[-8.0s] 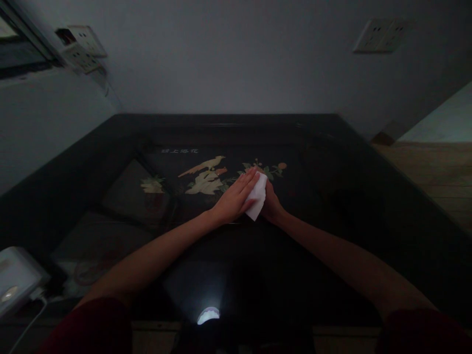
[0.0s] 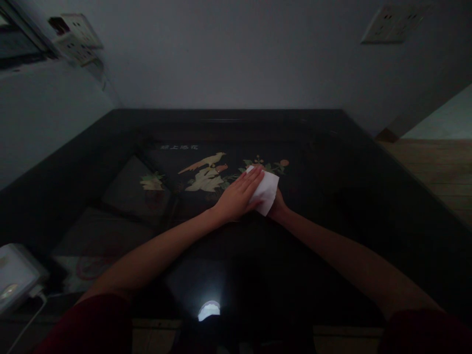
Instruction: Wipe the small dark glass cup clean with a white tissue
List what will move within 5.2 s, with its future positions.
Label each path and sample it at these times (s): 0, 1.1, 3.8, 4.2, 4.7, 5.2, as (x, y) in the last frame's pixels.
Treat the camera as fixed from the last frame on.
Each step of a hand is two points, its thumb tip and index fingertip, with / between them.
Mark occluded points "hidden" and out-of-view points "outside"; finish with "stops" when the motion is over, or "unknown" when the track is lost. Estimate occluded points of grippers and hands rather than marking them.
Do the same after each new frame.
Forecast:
white tissue: (265, 190) (261, 189) (262, 192) (253, 185) (260, 188) (257, 190)
left hand: (263, 202)/(267, 175) (257, 195)/(267, 176) (257, 201)/(267, 186) (250, 192)/(258, 181) (256, 198)/(266, 183) (252, 197)/(262, 184)

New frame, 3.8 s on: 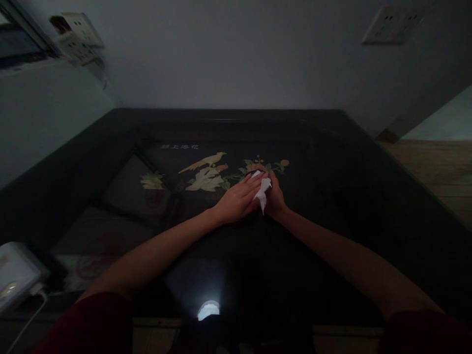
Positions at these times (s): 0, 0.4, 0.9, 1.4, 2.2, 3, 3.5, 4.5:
small dark glass cup: (265, 184) (265, 184) (265, 183) (265, 183) (263, 183) (267, 172) (294, 161) (287, 169)
white tissue: (263, 192) (253, 185) (261, 188) (257, 189) (259, 191) (236, 175) (240, 177) (242, 180)
left hand: (257, 201)/(267, 186) (250, 192)/(258, 181) (256, 197)/(266, 183) (252, 197)/(262, 184) (254, 198)/(265, 182) (232, 170)/(240, 168) (227, 163)/(243, 165) (235, 173)/(244, 171)
right hand: (268, 172)/(257, 175) (271, 172)/(259, 172) (269, 171)/(257, 173) (270, 171)/(259, 173) (271, 169)/(256, 173) (268, 167)/(271, 159) (283, 163)/(287, 149) (280, 176)/(281, 161)

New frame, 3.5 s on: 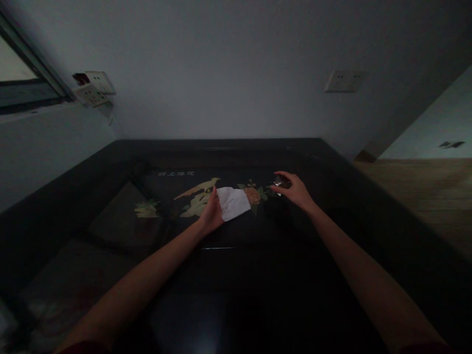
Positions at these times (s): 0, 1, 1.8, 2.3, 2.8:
white tissue: (233, 203) (235, 205) (241, 206) (278, 229) (291, 230)
left hand: (220, 189)/(235, 191) (228, 198)/(236, 196) (233, 199)/(239, 197) (263, 219)/(262, 200) (283, 239)/(282, 219)
right hand: (272, 187)/(274, 175) (271, 199)/(270, 185) (261, 192)/(260, 178) (280, 214)/(278, 204) (289, 215)/(285, 210)

